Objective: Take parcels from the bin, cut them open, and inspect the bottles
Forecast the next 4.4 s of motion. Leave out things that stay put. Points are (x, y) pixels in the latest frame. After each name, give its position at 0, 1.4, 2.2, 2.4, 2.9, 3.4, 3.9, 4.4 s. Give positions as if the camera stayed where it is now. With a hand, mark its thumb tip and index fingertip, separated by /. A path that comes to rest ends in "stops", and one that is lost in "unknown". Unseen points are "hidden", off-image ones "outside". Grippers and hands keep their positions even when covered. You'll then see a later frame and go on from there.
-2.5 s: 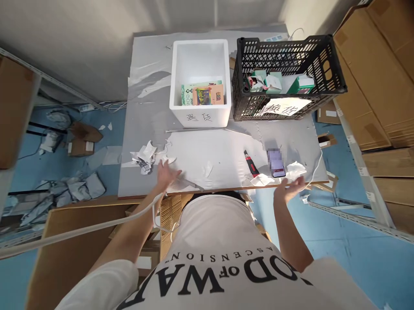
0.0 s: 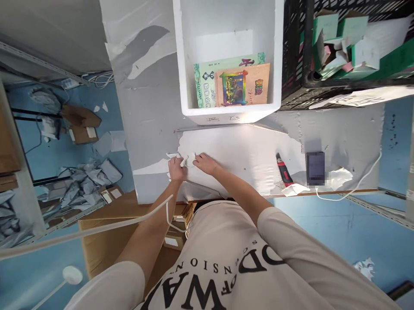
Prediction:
torn white paper scraps: (188, 160) (281, 228) hidden hidden hidden hidden hidden hidden
folded white paper scrap: (295, 189) (295, 189) (295, 190) (290, 191) (278, 215) hidden hidden hidden
right hand: (198, 164)/(196, 165) (282, 231)/(279, 223) (300, 212)/(304, 205) (300, 196)/(301, 185) (289, 223)/(285, 215) (336, 183)/(345, 183) (335, 183)/(345, 181) (344, 187)/(354, 182)

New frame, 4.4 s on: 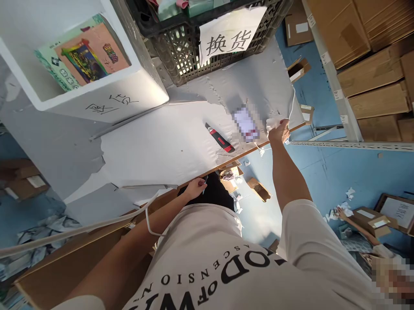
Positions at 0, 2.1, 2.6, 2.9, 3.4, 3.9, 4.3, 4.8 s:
left hand: (206, 185)/(205, 183) (210, 185)/(208, 184) (209, 184)/(208, 184) (208, 184)/(208, 184) (202, 184)/(202, 182) (187, 176)/(186, 171) (210, 191)/(211, 186) (218, 186)/(216, 184)
right hand: (276, 131)/(280, 123) (236, 179)/(234, 175) (230, 176)/(228, 172) (227, 170)/(226, 168) (223, 165)/(224, 169) (215, 168)/(218, 159) (241, 184)/(241, 180) (240, 198)/(239, 196)

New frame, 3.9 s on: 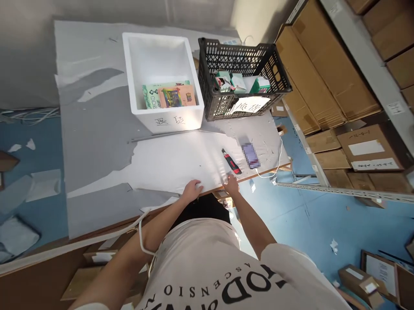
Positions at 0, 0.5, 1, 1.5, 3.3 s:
left hand: (201, 187)/(201, 184) (218, 206)/(218, 201) (219, 209)/(217, 207) (204, 213)/(203, 208) (151, 248)/(159, 241)
right hand: (224, 185)/(227, 179) (243, 206)/(243, 203) (237, 227)/(236, 226) (226, 198)/(226, 197) (134, 247)/(123, 254)

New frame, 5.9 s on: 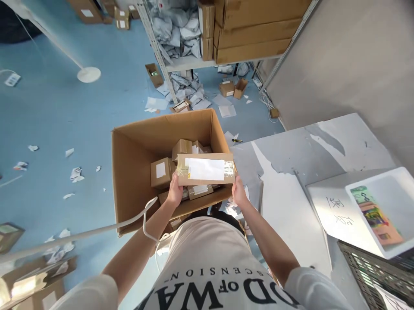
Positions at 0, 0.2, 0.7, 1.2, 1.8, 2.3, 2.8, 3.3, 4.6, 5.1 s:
taped cardboard parcel with white label: (206, 169) (218, 178) (272, 208) (305, 246) (302, 244) (296, 236) (296, 236) (291, 232) (295, 234) (300, 235)
left hand: (176, 172)/(181, 168) (188, 177)/(193, 173) (255, 194)/(254, 186) (296, 229)/(295, 217) (295, 228)/(290, 217) (279, 228)/(280, 217) (290, 218)/(279, 216) (274, 214)/(273, 207) (282, 213)/(280, 210) (288, 218)/(281, 213)
right hand: (239, 174)/(229, 165) (251, 188)/(240, 177) unknown

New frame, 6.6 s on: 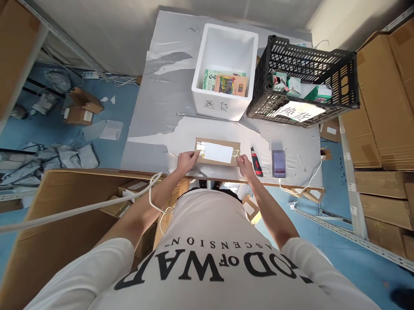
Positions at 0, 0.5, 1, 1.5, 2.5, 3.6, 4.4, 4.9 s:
red and black utility knife: (256, 162) (255, 158) (254, 134) (211, 145) (216, 148) (252, 165) stops
left hand: (199, 152)/(196, 162) (198, 154)/(196, 151) (213, 164)/(216, 156) (210, 162)/(215, 158) (209, 164)/(214, 160) (219, 167)/(218, 152) (223, 166)/(222, 143) (223, 166)/(221, 144)
right hand: (237, 158)/(238, 161) (249, 162)/(254, 159) (251, 141)/(248, 130) (217, 153)/(207, 145) (224, 155)/(212, 150) (253, 171)/(252, 162) (251, 169)/(247, 159) (253, 172)/(248, 164)

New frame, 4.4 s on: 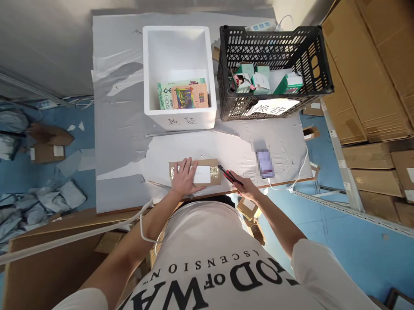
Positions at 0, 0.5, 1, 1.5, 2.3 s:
red and black utility knife: (230, 177) (231, 179) (252, 183) (236, 162) (240, 171)
left hand: (204, 186)/(198, 161) (204, 186)/(197, 162) (205, 186)/(199, 161) (205, 183)/(196, 156) (175, 161)/(180, 158)
right hand: (234, 183)/(229, 170) (237, 186)/(231, 176) (251, 189)/(251, 178) (234, 166)/(236, 161) (237, 172)/(240, 172)

